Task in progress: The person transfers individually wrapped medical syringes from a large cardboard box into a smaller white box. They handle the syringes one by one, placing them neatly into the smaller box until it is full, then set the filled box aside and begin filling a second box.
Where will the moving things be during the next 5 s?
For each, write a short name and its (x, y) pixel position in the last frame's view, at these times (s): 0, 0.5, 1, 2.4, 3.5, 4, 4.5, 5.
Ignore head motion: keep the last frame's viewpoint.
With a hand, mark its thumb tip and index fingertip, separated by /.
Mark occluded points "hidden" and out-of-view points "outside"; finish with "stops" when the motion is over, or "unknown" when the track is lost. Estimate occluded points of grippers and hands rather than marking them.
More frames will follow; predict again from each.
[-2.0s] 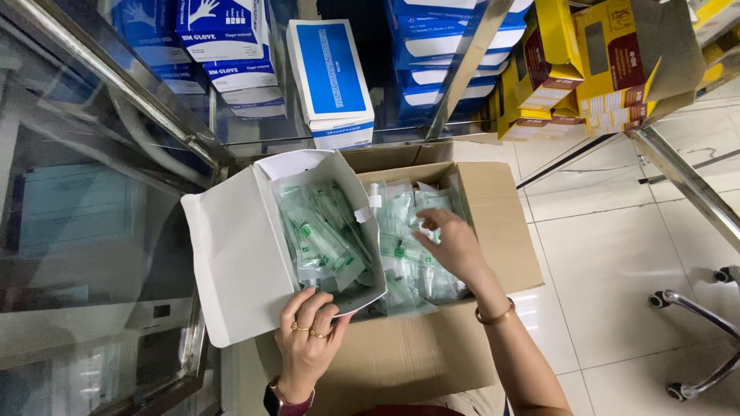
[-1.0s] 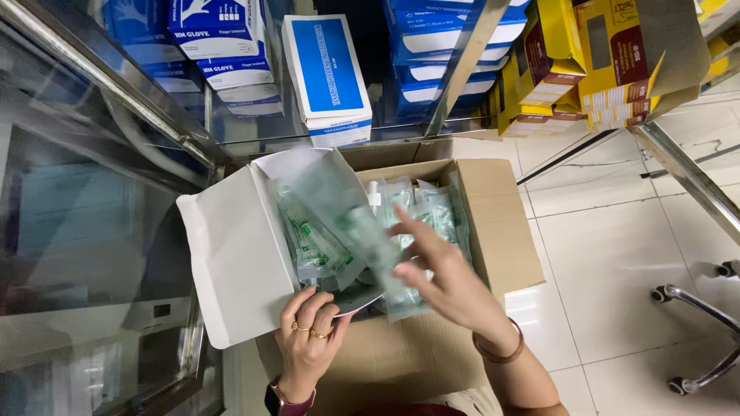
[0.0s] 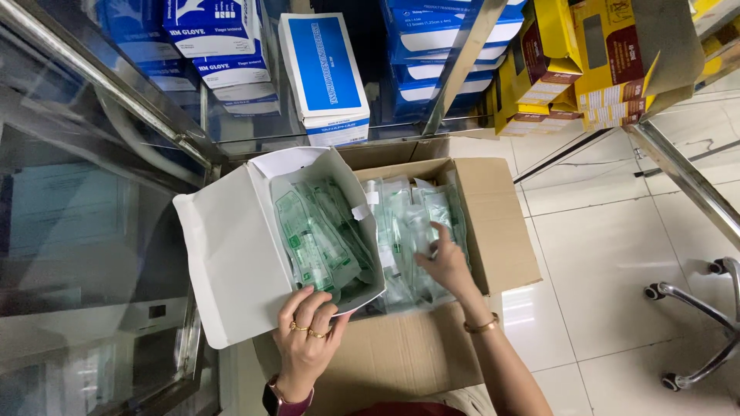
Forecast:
wrapped syringe packets: (421, 239) (346, 235) (331, 239) (331, 239) hidden hidden hidden hidden
wrapped syringe packets: hidden hidden (432, 237) (412, 227) (335, 240) (335, 240) (335, 240) hidden
wrapped syringe packets: hidden hidden hidden hidden (400, 230) (406, 240) (441, 200) (348, 213)
right hand: (415, 255)/(434, 219) (377, 236)/(384, 176) (422, 233)/(441, 211) (399, 206)/(390, 181) (381, 281)/(403, 229) (404, 262)/(420, 232) (433, 220)/(433, 221) (346, 219)/(350, 174)

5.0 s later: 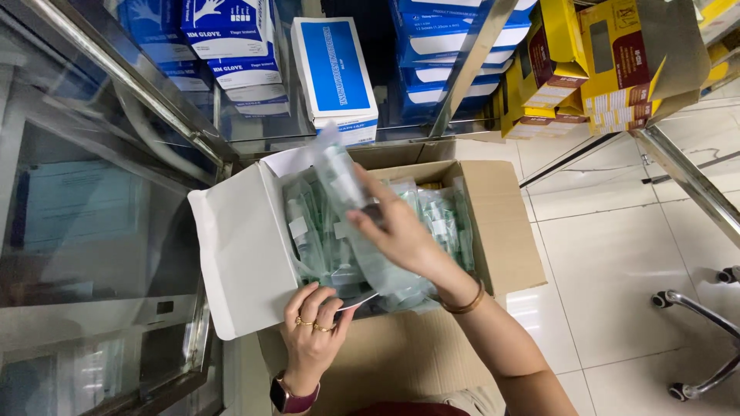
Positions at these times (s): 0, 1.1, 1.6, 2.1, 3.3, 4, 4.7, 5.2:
wrapped syringe packets: (356, 208) (329, 231) (329, 231) hidden hidden hidden hidden hidden
wrapped syringe packets: (439, 231) (435, 238) (399, 227) (347, 225) (326, 229) (326, 229) hidden hidden
wrapped syringe packets: hidden hidden hidden hidden (419, 233) (431, 228) (356, 209) (323, 215)
left hand: (351, 303)/(336, 301) (351, 301)/(336, 300) (350, 301)/(336, 300) (349, 302)/(334, 300) (348, 303)/(333, 301) (347, 303)/(332, 302) (349, 303)/(332, 301) (351, 301)/(318, 292)
right hand: (354, 214)/(359, 169) (430, 232)/(451, 213) (389, 203)/(391, 182) (332, 180)/(341, 141) (407, 245)/(428, 222) (418, 236)/(425, 233) (345, 207)/(353, 160) (332, 281)/(308, 249)

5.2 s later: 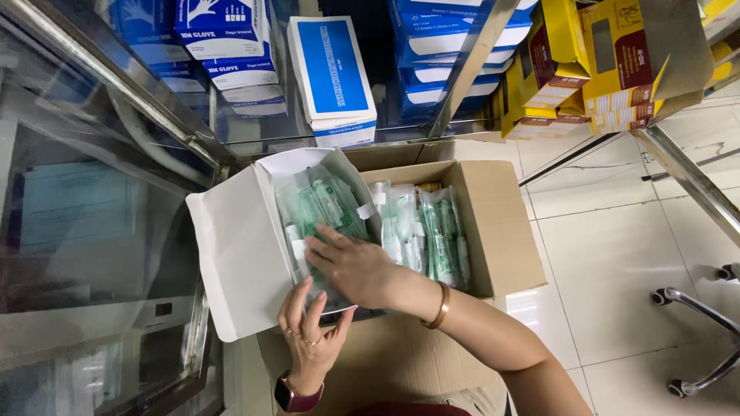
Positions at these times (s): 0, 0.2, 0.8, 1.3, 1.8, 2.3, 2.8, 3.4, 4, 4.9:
wrapped syringe packets: (325, 216) (325, 217) (337, 228) (337, 228) (337, 228) (337, 228) (337, 228) hidden hidden hidden
wrapped syringe packets: (441, 235) (441, 235) (437, 230) (435, 218) (303, 238) (303, 238) (303, 238) (303, 238) hidden hidden
wrapped syringe packets: hidden hidden hidden hidden hidden (439, 227) (440, 228) (389, 213) (330, 229) (330, 229)
wrapped syringe packets: hidden hidden hidden hidden hidden hidden hidden hidden (407, 237) (399, 208)
left hand: (353, 303)/(320, 294) (352, 303)/(329, 291) (352, 301)/(334, 292) (351, 300)/(334, 293) (350, 303)/(303, 302) (349, 298)/(327, 287) stops
right hand: (333, 282)/(309, 250) (337, 272)/(312, 250) (420, 250)/(443, 226) (428, 236)/(446, 205) (392, 216)/(394, 188) (432, 248)/(449, 223) (433, 232)/(443, 208) (377, 194)/(375, 165) (419, 207)/(429, 194) (403, 224)/(417, 177)

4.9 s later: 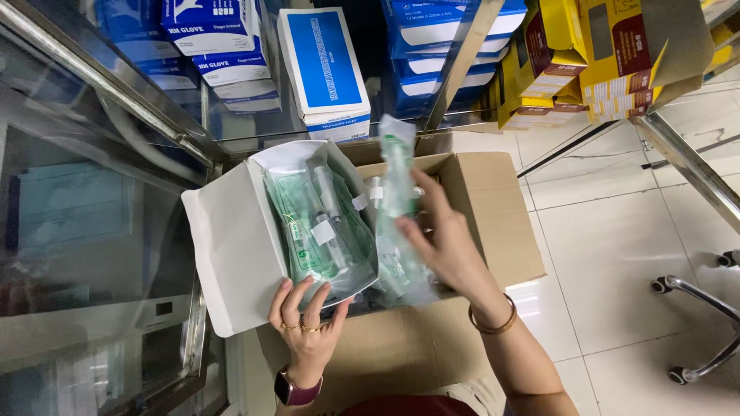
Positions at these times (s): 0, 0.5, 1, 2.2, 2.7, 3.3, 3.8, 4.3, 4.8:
wrapped syringe packets: (399, 202) (324, 221) (324, 221) hidden hidden hidden hidden hidden hidden
wrapped syringe packets: hidden hidden (402, 229) (387, 207) (310, 236) (303, 226) stops
wrapped syringe packets: hidden hidden hidden hidden hidden (400, 229) (404, 226) (403, 215) (430, 215)
left hand: (348, 295)/(326, 285) (347, 295)/(316, 290) (346, 293)/(320, 285) (343, 296)/(320, 287) (344, 297)/(297, 296) (344, 292)/(314, 280) (345, 293)/(316, 282) stops
right hand: (404, 219)/(417, 170) (395, 206)/(397, 186) (390, 243)/(412, 210) (378, 210)/(374, 192) (329, 232)/(323, 186) (400, 206)/(401, 192) (400, 244)/(422, 230) (392, 233)/(415, 217) (421, 222)/(439, 207)

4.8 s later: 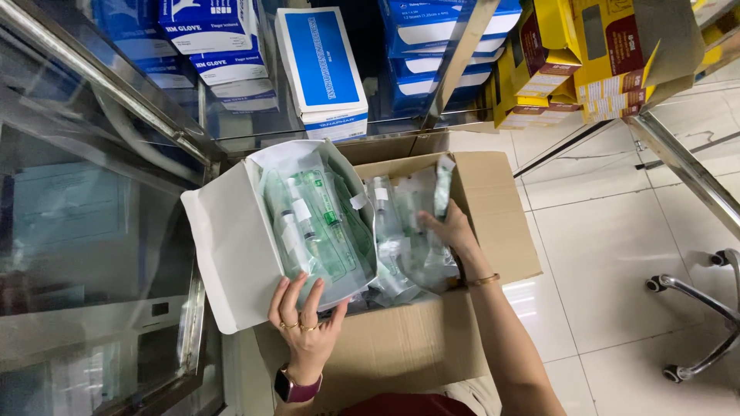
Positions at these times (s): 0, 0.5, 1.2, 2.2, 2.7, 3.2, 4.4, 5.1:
wrapped syringe packets: (430, 214) (414, 181) (323, 219) (331, 216) (331, 216) hidden hidden hidden
wrapped syringe packets: hidden hidden (411, 208) (412, 220) (433, 200) (357, 167) (315, 214) (315, 216)
right hand: (421, 221)/(439, 206) (406, 171)/(405, 167) (314, 232)/(324, 171) (405, 243)/(428, 226) (433, 215)/(434, 215) (359, 201)/(366, 205) (317, 263)/(306, 244) (403, 238)/(427, 217)

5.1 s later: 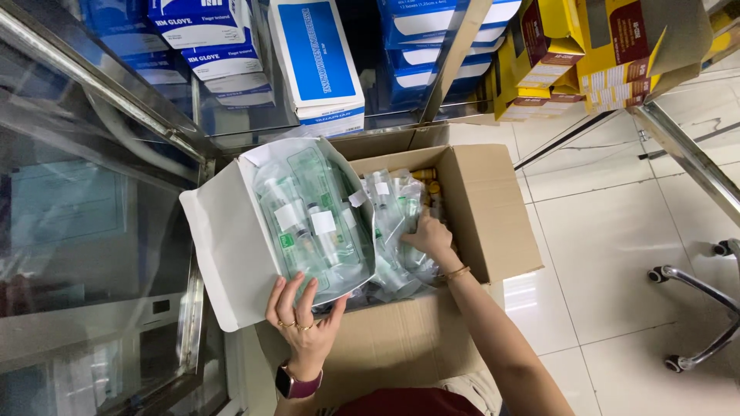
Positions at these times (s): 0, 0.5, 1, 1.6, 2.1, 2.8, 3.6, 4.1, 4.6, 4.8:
wrapped syringe packets: (408, 220) (434, 214) (410, 196) (334, 223) (322, 214) (327, 218) (327, 218) (327, 218) hidden hidden
wrapped syringe packets: hidden hidden hidden hidden (401, 211) (398, 206) (400, 206) (413, 186) (350, 197) (311, 227)
left hand: (347, 291)/(314, 281) (347, 291)/(315, 281) (347, 293)/(316, 281) (344, 293)/(316, 282) (343, 293)/(314, 282) (344, 292)/(315, 279) (345, 294)/(316, 282) (341, 294)/(317, 283) (342, 293)/(306, 285) (343, 293)/(297, 292)
right hand: (403, 238)/(427, 217) (433, 220)/(437, 208) (404, 213)/(407, 184) (343, 230)/(339, 195) (319, 251)/(306, 204) (399, 220)/(416, 196) (393, 217)/(415, 200) (410, 209)/(420, 193) (347, 213)/(353, 178) (321, 245)/(324, 188)

